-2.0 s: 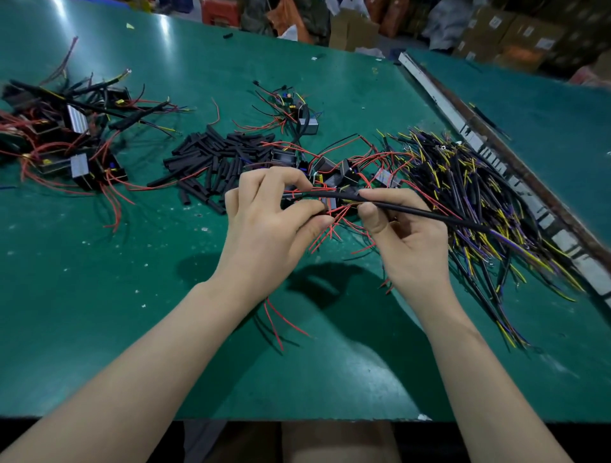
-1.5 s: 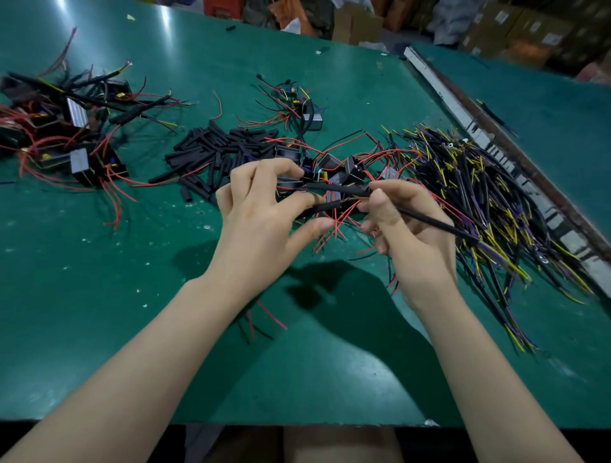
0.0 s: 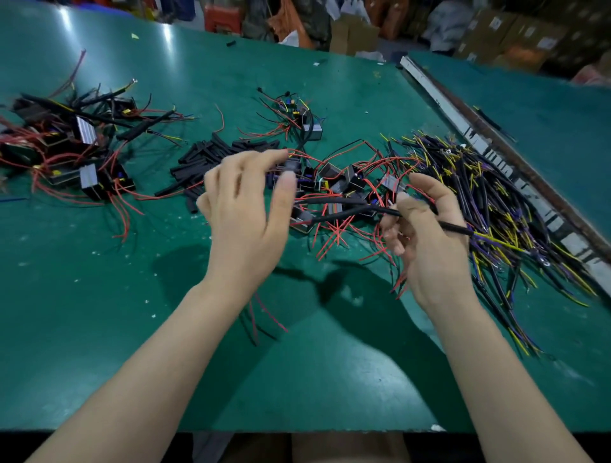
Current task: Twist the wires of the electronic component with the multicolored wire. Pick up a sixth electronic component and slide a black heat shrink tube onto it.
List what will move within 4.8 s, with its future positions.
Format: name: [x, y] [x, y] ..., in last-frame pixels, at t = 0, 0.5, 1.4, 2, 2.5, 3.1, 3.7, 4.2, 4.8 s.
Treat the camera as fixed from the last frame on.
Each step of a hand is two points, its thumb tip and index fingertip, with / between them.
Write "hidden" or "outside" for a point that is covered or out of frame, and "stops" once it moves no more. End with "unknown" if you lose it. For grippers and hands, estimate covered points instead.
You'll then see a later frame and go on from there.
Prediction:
electronic component assembly with black sleeved cable: [329, 210] [324, 230] [120, 212] hidden hidden hidden hidden hidden hidden
multicolored wire with black sleeve: hidden hidden hidden hidden hidden hidden hidden [558, 56] [338, 256]
left hand: [287, 171]/[283, 151] [286, 189]/[294, 191] [158, 111]/[171, 131] [122, 86]/[99, 103] [177, 136]/[176, 125] [372, 205]/[382, 184] [354, 210]/[341, 156] [360, 214]/[363, 186] [374, 225]/[375, 232]
right hand: [396, 198]/[407, 181] [430, 179]/[411, 186] [260, 172]/[249, 174] [222, 239]/[216, 233] [227, 233]/[219, 232] [414, 195]/[414, 184] [472, 209]/[488, 221] [547, 125]/[535, 133] [410, 192]/[405, 201]

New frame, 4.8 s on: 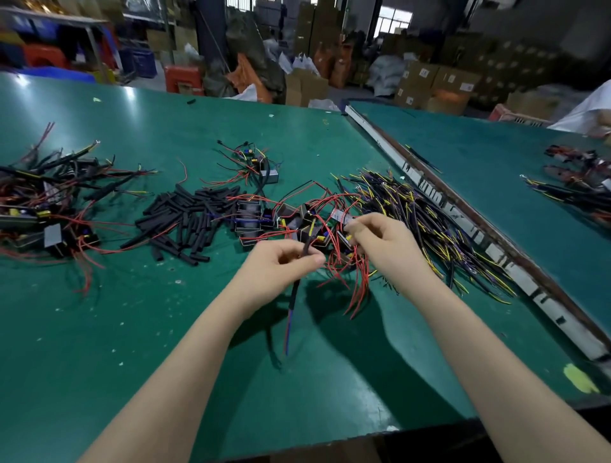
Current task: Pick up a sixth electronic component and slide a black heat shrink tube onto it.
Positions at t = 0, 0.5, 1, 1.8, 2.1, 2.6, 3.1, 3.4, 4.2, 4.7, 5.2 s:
multicolored wire with black sleeve: [296, 284] [291, 331] stops
paired electronic components with red and black wires: hidden [315, 196] [287, 212] [355, 210] [334, 215] [204, 291] [248, 286] [243, 285] [192, 336] [260, 270] [212, 312]
black heat shrink tube: hidden hidden hidden hidden hidden hidden hidden hidden hidden [293, 211] [308, 219]
left hand: [321, 254]/[322, 259] [287, 223]/[300, 245] [282, 224]/[287, 222] [264, 208]/[276, 200] [265, 201]/[268, 187] [256, 230]/[265, 246] [237, 281]/[237, 285] [239, 278]/[222, 291] [238, 284]/[226, 295] [243, 274]/[245, 272] [284, 256]/[283, 263]
right hand: [349, 222]/[345, 231] [335, 178]/[333, 193] [306, 223]/[304, 240] [384, 159]/[369, 171] [377, 145]/[372, 135] [307, 244]/[299, 244] [253, 235]/[255, 234] [189, 252]/[186, 248] [192, 235]/[192, 229] [289, 218]/[290, 201] [315, 209]/[311, 204]

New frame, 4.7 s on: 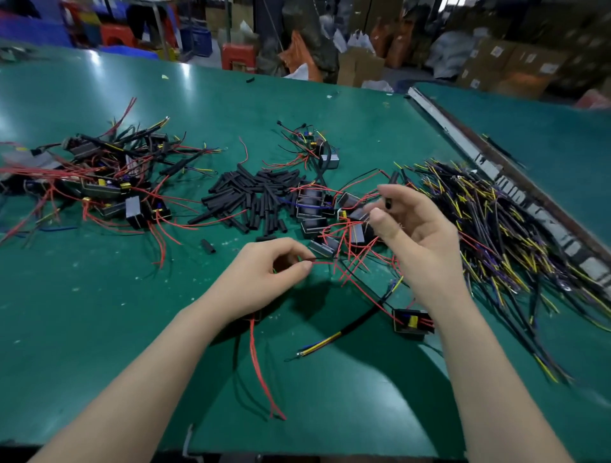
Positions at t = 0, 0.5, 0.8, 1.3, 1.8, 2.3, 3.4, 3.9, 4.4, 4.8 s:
paired electronic components with red and black wires: [329, 263] [281, 301] [314, 298] [337, 317] [344, 325] [339, 325] [339, 332] [340, 313] [345, 295] [348, 297]
black heat shrink tube: [378, 204] [388, 214] [395, 218] [385, 218] [389, 217] [385, 218] [365, 232] [367, 218] [370, 217] [369, 225]
left hand: [311, 265]/[315, 263] [358, 251]/[356, 258] [323, 200]/[348, 212] [356, 231]/[373, 239] [361, 250]/[359, 256] [353, 245]/[342, 233] [356, 275]/[347, 253] [356, 262]/[342, 227] [347, 260]/[336, 238] [348, 275]/[351, 248]
right hand: [373, 211]/[376, 193] [398, 202]/[394, 197] [427, 195]/[407, 196] [417, 196]/[399, 193] [419, 194]/[402, 192] [414, 196]/[399, 193] [372, 212]/[368, 209] [357, 222]/[367, 204] [362, 220]/[375, 202] [364, 219]/[397, 184]

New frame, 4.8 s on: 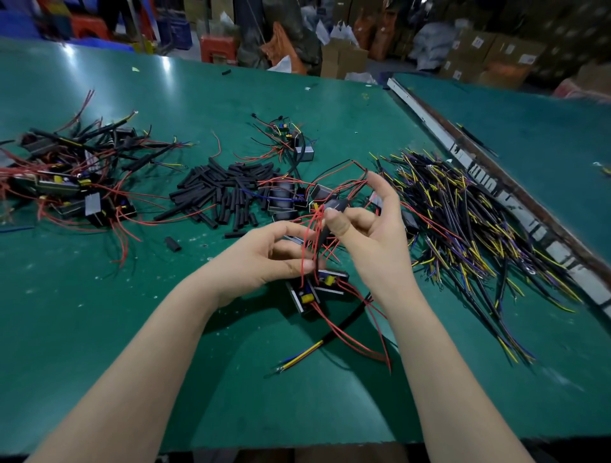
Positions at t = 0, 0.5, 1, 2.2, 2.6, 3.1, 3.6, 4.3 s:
paired electronic components with red and black wires: [313, 288] [311, 283] [308, 304] [288, 290] [288, 296] [301, 288] [303, 291] [302, 296]
black heat shrink tube: [333, 216] [324, 218] [309, 251] hidden hidden [299, 245] [308, 253] hidden
black heat shrink tube: hidden hidden hidden hidden hidden [289, 144] [361, 182] [341, 197]
left hand: [313, 266]/[316, 239] [314, 258]/[313, 238] [310, 231]/[321, 240] [269, 238]/[278, 225] [275, 232]/[281, 220] [297, 218]/[297, 213] [305, 224]/[312, 220] [310, 230]/[315, 224]
right hand: [326, 209]/[361, 173] [311, 224]/[312, 214] [314, 217]/[312, 219] [213, 213]/[215, 208] [228, 213]/[222, 215] [295, 155]/[289, 137] [349, 185]/[351, 171] [364, 173]/[366, 174]

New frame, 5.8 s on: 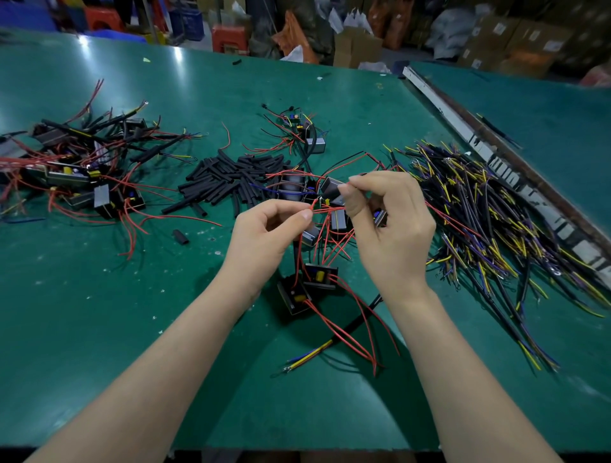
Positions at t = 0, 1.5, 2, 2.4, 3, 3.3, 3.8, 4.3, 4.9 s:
multicolored wire with black sleeve: [347, 329] [347, 329] [347, 329] [347, 329] [347, 329] [347, 329] [347, 329] [384, 314] [391, 222]
paired electronic components with red and black wires: [305, 286] [318, 285] [320, 279] [331, 276] [330, 283] [319, 284] [313, 295] [314, 299] [308, 304]
black heat shrink tube: [296, 250] hidden hidden hidden [316, 258] [308, 259] [305, 276] [306, 278] hidden
black heat shrink tube: [334, 192] [326, 230] [327, 224] [329, 241] [324, 249] [315, 255] [315, 269] [314, 274] [309, 244]
left hand: [308, 211]/[311, 207] [329, 265]/[320, 210] [323, 235]/[320, 247] [315, 219]/[317, 235] [325, 222]/[323, 218] [329, 225]/[333, 229] [338, 230]/[345, 239] [337, 234]/[347, 245] [340, 249]/[340, 247]
right hand: [352, 185]/[354, 183] [330, 199]/[350, 178] [334, 195]/[331, 203] [343, 189]/[334, 197] [328, 200]/[321, 205] [332, 200]/[325, 201] [387, 242]/[389, 254] [382, 250]/[392, 237] [432, 185]/[444, 177]

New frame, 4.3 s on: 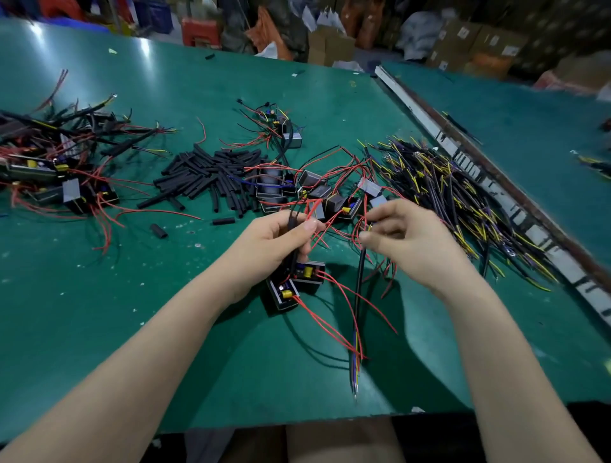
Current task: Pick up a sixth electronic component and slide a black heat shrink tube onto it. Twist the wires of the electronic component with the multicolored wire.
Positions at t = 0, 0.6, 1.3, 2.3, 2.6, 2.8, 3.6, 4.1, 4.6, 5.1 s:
multicolored wire with black sleeve: [359, 291] [363, 207] [334, 218] [363, 260] [356, 261] [359, 261] [357, 271] [344, 274] [347, 251] [341, 266]
paired electronic components with red and black wires: [294, 284] [289, 290] [289, 289] [290, 291] [288, 298] [287, 300] stops
black heat shrink tube: [285, 264] hidden hidden [280, 258] [275, 265] [276, 269] hidden hidden [272, 271] [272, 272]
black heat shrink tube: [293, 260] [288, 232] [290, 235] [290, 255] [285, 258] [285, 262] [285, 275] [284, 270] [281, 263] [281, 262]
left hand: [315, 220]/[324, 231] [318, 236]/[318, 234] [324, 243]/[328, 243] [309, 210]/[303, 204] [306, 208]/[308, 209] [304, 206]/[307, 206] [299, 207]/[301, 199] [298, 205]/[302, 202] [293, 201]/[298, 195] [298, 197]/[304, 192]
right hand: [357, 236]/[365, 223] [401, 174]/[411, 167] [344, 179]/[343, 173] [321, 203]/[315, 198] [313, 207]/[308, 199] [319, 202]/[316, 193] [325, 195]/[334, 182] [311, 200]/[319, 183] [334, 182]/[349, 170] [313, 192]/[328, 173]

